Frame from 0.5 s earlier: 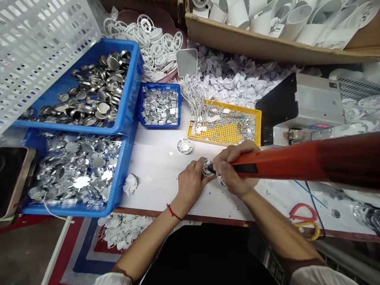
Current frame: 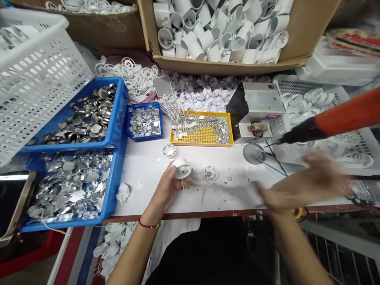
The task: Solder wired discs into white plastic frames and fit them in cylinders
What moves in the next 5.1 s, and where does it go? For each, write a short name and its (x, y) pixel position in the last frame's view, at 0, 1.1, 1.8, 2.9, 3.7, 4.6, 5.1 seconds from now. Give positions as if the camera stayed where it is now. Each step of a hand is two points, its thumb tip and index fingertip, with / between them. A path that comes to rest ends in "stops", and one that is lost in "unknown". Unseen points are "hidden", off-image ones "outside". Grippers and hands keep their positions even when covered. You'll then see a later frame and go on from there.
white wired motor frame: (182, 169) (193, 177) hidden hidden (196, 174) (193, 176) (193, 177)
white fan blade: hidden hidden hidden hidden (191, 186) (193, 175) (193, 176)
white fan blade: hidden hidden (223, 163) (216, 171) hidden hidden hidden
left hand: (180, 163)/(186, 163) (198, 101)/(194, 97) (209, 179)/(204, 165) (214, 175)/(213, 167) (197, 183)/(196, 176) (195, 180)/(194, 162) (190, 191)/(186, 167)
right hand: (240, 166)/(268, 136) (203, 98)/(207, 93) (224, 166)/(220, 157) (219, 173)/(214, 169) (209, 183)/(203, 178) (198, 176)/(194, 175) (197, 168)/(195, 160)

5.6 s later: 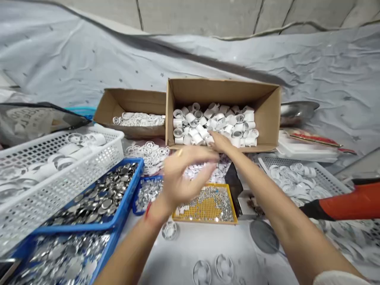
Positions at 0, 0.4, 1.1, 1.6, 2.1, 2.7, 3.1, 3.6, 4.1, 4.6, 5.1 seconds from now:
white wired motor frame: (202, 273) (202, 273) (202, 273) (202, 273) (202, 273) outside outside outside (226, 275) (264, 275) (273, 260)
white plastic cylinder: hidden hidden hidden (206, 204) (216, 211) (216, 211) (216, 211) (216, 211) (216, 211) (219, 210) (206, 271)
white plastic cylinder: hidden hidden hidden (222, 203) (229, 209) stops
white plastic cylinder: hidden hidden hidden (215, 181) (226, 192) stops
white fan blade: (202, 272) (202, 272) (202, 272) (202, 272) (202, 272) outside outside outside (227, 273) (268, 272) outside
right hand: (210, 141)/(208, 130) (207, 137)/(210, 132) (219, 132)/(223, 130) (214, 185)/(219, 186) (238, 227)/(234, 221) outside outside outside outside/(216, 257) outside/(249, 261) (262, 269)/(258, 253)

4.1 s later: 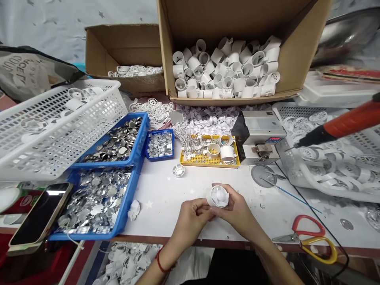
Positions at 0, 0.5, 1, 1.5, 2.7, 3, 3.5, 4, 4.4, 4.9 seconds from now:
white wired motor frame: (218, 196) (250, 195) (260, 185) (233, 205) (211, 204) (217, 205) (219, 206) hidden hidden hidden
white plastic cylinder: (214, 150) (215, 149) (199, 187) (194, 200) (192, 201) (197, 205) (202, 208) (204, 214) (206, 215) (203, 214)
white fan blade: (220, 195) (254, 193) (249, 200) (241, 210) (220, 206) (226, 207) hidden hidden hidden hidden
left hand: (220, 208)/(217, 214) (218, 166)/(220, 162) (191, 193)/(189, 181) (184, 196)/(194, 181) (186, 197)/(197, 190) (198, 205)/(201, 196) (197, 217)/(202, 194) (226, 223)/(216, 201) (226, 223)/(217, 203) (222, 221)/(210, 202)
right hand: (211, 207)/(212, 187) (237, 202)/(239, 188) (249, 189)/(249, 182) (217, 203)/(233, 189) (205, 213)/(211, 189) (212, 210)/(215, 194) (223, 202)/(213, 197) (213, 199)/(206, 205) (207, 211)/(204, 210) (207, 203)/(207, 214)

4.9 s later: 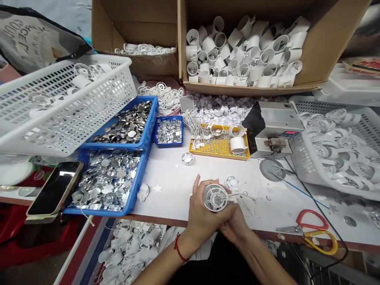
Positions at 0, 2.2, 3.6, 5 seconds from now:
white wired motor frame: (232, 184) (228, 205) (309, 178) (232, 177)
white plastic cylinder: (216, 198) (194, 178) stops
white plastic cylinder: (217, 131) (217, 131) (219, 140) (211, 178)
white fan blade: (232, 183) (230, 208) hidden (245, 178)
left hand: (235, 206)/(223, 188) (245, 213)/(239, 197) (217, 141)/(217, 126) (209, 176)/(216, 178)

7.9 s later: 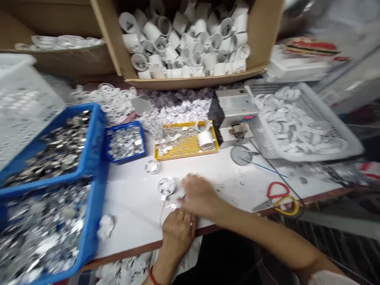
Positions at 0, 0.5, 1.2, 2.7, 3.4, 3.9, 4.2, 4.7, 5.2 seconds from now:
white wired motor frame: (166, 187) (161, 182) (160, 187) (168, 198) stops
white wired motor frame: (187, 194) (187, 194) (188, 197) (188, 197) (191, 205) (192, 204) (193, 203) (204, 184) (204, 184)
white round fan grille: hidden hidden hidden (198, 233) (196, 200) (195, 200) (195, 199) (204, 183) (204, 183)
white round fan grille: hidden hidden hidden (170, 261) hidden hidden hidden (176, 220) (183, 222)
left hand: (193, 213)/(193, 220) (182, 193)/(188, 177) (182, 192)/(185, 180) (190, 228)/(189, 242) (190, 212)/(183, 197) (191, 212)/(185, 196) (191, 214)/(185, 200) (165, 216)/(163, 207) (176, 216)/(171, 206)
right hand: (179, 197)/(186, 188) (230, 131)/(224, 127) (263, 122)/(267, 117) (203, 246)/(190, 211) (192, 208)/(191, 192) (191, 210)/(188, 193) (191, 211)/(189, 193) (196, 212)/(190, 184) (191, 231)/(180, 210)

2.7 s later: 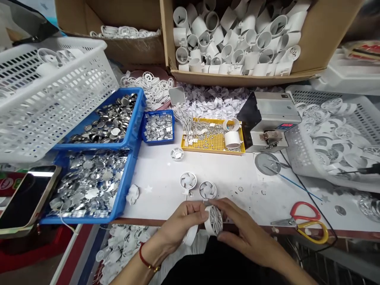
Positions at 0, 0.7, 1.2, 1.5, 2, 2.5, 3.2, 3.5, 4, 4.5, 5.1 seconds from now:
white wired motor frame: (188, 181) (188, 181) (188, 181) (188, 181) (188, 181) (188, 181) (200, 189) (199, 189) (198, 189) (201, 188) (194, 192)
white wired motor frame: (208, 191) (209, 194) (209, 194) (210, 193) (224, 179) (224, 179) (224, 179) (224, 179) (224, 179) (222, 180) (221, 181)
white plastic cylinder: (188, 184) (188, 184) (188, 184) (188, 184) (188, 184) (188, 184) hidden hidden hidden hidden (191, 194)
white plastic cylinder: (208, 194) hidden hidden hidden hidden hidden hidden hidden hidden hidden (218, 181)
white round fan grille: (214, 220) (212, 192) (212, 191) (212, 191) (224, 177) (224, 177) (224, 177) (224, 177) (224, 177) hidden hidden
white round fan grille: (191, 234) hidden hidden hidden (196, 202) (202, 206) (204, 187) (204, 187) (203, 188) (204, 187) hidden
left hand: (213, 211)/(208, 223) (205, 201)/(200, 185) (206, 201)/(202, 185) (207, 203)/(202, 189) (188, 195)/(185, 188) (199, 198)/(192, 189) (209, 195)/(197, 172) (209, 194)/(197, 173) (207, 192)/(198, 172) (209, 194)/(198, 172) (202, 203)/(197, 181)
right hand: (218, 233)/(211, 198) (210, 197)/(211, 182) (208, 198)/(208, 182) (208, 199)/(209, 183) (214, 201)/(213, 174) (208, 216)/(202, 194) (205, 194)/(201, 179) (202, 193)/(201, 178) (199, 193)/(202, 180) (201, 191)/(204, 179) (224, 188)/(219, 179)

